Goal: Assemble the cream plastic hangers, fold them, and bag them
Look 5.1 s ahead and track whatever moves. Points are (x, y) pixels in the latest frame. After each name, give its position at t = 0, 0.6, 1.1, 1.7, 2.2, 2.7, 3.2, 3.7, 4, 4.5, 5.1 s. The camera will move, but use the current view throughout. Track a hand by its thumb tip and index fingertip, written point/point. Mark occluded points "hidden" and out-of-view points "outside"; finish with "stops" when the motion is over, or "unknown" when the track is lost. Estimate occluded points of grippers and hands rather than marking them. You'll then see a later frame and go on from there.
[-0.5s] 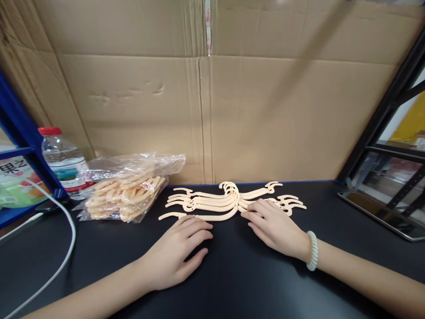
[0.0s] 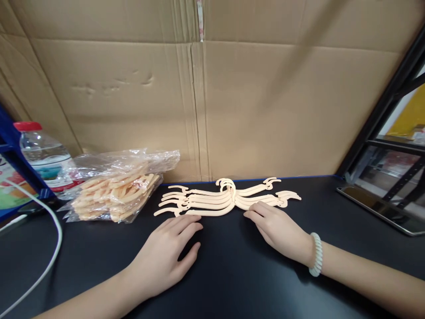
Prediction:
cream plastic folding hanger: (234, 203) (234, 203) (234, 203) (234, 203) (234, 203) (234, 203) (236, 207) (241, 197) (253, 184) (238, 208) (226, 198)
left hand: (195, 242)/(204, 230) (201, 251)/(213, 245) (200, 250)/(213, 246) (200, 251)/(212, 248) (199, 250)/(213, 246) (200, 252)/(214, 250) (201, 257)/(215, 255) (200, 256)/(217, 247) (196, 239)/(200, 220) (200, 239)/(209, 226) (191, 218)/(191, 234)
right hand: (258, 219)/(247, 220) (258, 238)/(242, 232) (258, 241)/(241, 233) (263, 243)/(245, 236) (270, 223)/(257, 222) (270, 215)/(260, 207) (265, 217)/(260, 216) (270, 214)/(269, 213) (277, 207)/(277, 202) (270, 222)/(263, 220) (278, 208)/(271, 206)

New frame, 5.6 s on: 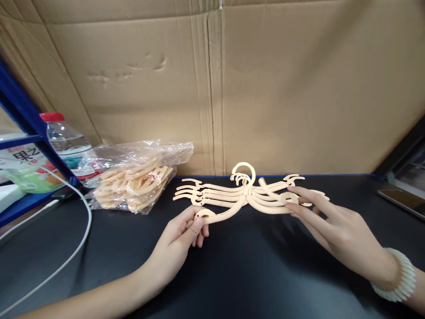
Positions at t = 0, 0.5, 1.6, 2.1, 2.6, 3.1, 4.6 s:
cream plastic folding hanger: (246, 196) (246, 197) (268, 282) (246, 270) (247, 257) (244, 261) (247, 254)
left hand: (208, 216)/(207, 231) (207, 216)/(207, 228) (236, 241)/(224, 258) (236, 240)/(233, 245) (237, 244)/(237, 239) (236, 245)/(236, 228) (229, 273)/(249, 257)
right hand: (308, 213)/(290, 207) (297, 210)/(300, 206) (275, 243)/(283, 241) (275, 279)/(254, 264) (283, 287)/(256, 251) (283, 294)/(254, 253) (276, 286)/(253, 236)

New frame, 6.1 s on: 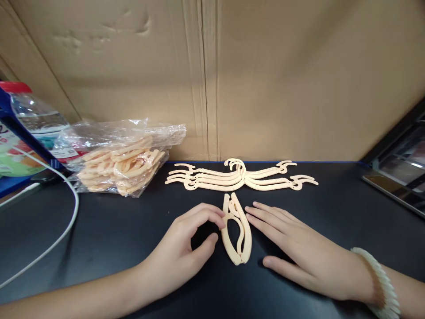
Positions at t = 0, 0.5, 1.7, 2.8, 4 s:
cream plastic folding hanger: (244, 183) (244, 183) (244, 183) (268, 169) (248, 182)
left hand: (215, 233)/(228, 232) (214, 232)/(227, 233) (211, 230)/(222, 233) (199, 205)/(193, 184) (205, 206)/(207, 191)
right hand: (265, 260)/(244, 218) (265, 261)/(244, 218) (275, 196)/(269, 187) (289, 192)/(285, 186) (280, 204)/(269, 198)

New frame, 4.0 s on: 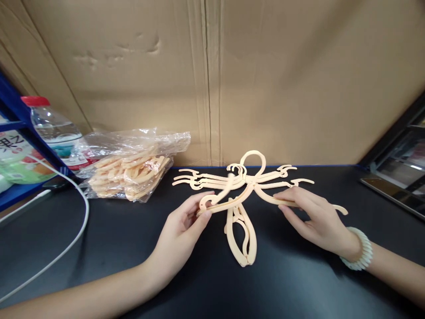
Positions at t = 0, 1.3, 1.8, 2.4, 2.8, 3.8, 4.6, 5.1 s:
cream plastic folding hanger: (252, 185) (241, 188) (241, 181) (251, 232) (244, 240) (246, 236) (247, 240) (246, 245)
left hand: (213, 208)/(213, 194) (201, 196)/(202, 193) (210, 205)/(200, 193) (212, 207)/(205, 198) (219, 211)/(213, 205) (227, 229)/(232, 213) (229, 223)/(230, 228) (233, 228)/(231, 226)
right hand: (283, 206)/(273, 200) (279, 203)/(275, 192) (284, 197)/(282, 184) (285, 196)/(291, 198) (281, 247)/(252, 219) (283, 293)/(253, 228) (292, 308)/(256, 234) (288, 310)/(251, 239)

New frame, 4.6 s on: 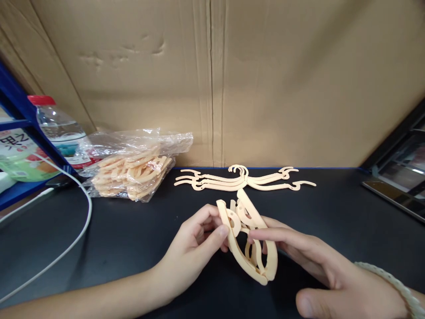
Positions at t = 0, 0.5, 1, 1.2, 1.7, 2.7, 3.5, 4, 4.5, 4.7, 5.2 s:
cream plastic folding hanger: (251, 249) (251, 249) (251, 249) (251, 249) (245, 231) (239, 222) (235, 222) stops
cream plastic folding hanger: (251, 241) (250, 246) (253, 239) (263, 221) (272, 223) (261, 218) stops
cream plastic folding hanger: (247, 183) (247, 183) (247, 183) (247, 183) (247, 183) (247, 183) (249, 186) (260, 165) (250, 183) (246, 184) (241, 179)
left hand: (233, 224)/(233, 229) (236, 229)/(234, 227) (232, 231)/(232, 216) (227, 235)/(236, 218) (228, 273)/(263, 273) (218, 248)/(244, 247) (214, 242)/(238, 248) (213, 222)/(221, 227) (205, 207)/(199, 180) (215, 216)/(216, 190) (213, 208)/(214, 199)
right hand: (296, 311)/(260, 235) (291, 313)/(254, 241) (288, 297)/(255, 232) (283, 245)/(258, 209) (281, 239)/(264, 219) (286, 218)/(269, 193) (284, 197)/(279, 198) (294, 187)/(291, 185) (289, 199)/(281, 193) (287, 202)/(279, 195) (292, 201)/(283, 197)

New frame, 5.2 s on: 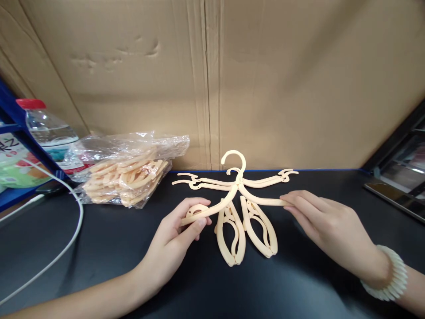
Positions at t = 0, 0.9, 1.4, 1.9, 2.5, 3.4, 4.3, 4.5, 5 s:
cream plastic folding hanger: (238, 184) (240, 188) (242, 194) (259, 251) (246, 265) (252, 271) (244, 275) (204, 229) (201, 237)
left hand: (208, 216)/(210, 206) (211, 217)/(213, 215) (203, 214)/(201, 211) (214, 223)/(208, 234) (232, 241)/(234, 251) (245, 261)/(245, 266) (234, 252)/(238, 255) (206, 209)/(203, 203) (200, 213)/(204, 207)
right hand: (292, 207)/(283, 203) (298, 206)/(281, 197) (294, 196)/(287, 192) (297, 201)/(298, 208) (293, 309)/(258, 259) outside/(249, 265) outside/(254, 261) (292, 288)/(267, 226) (279, 260)/(253, 230)

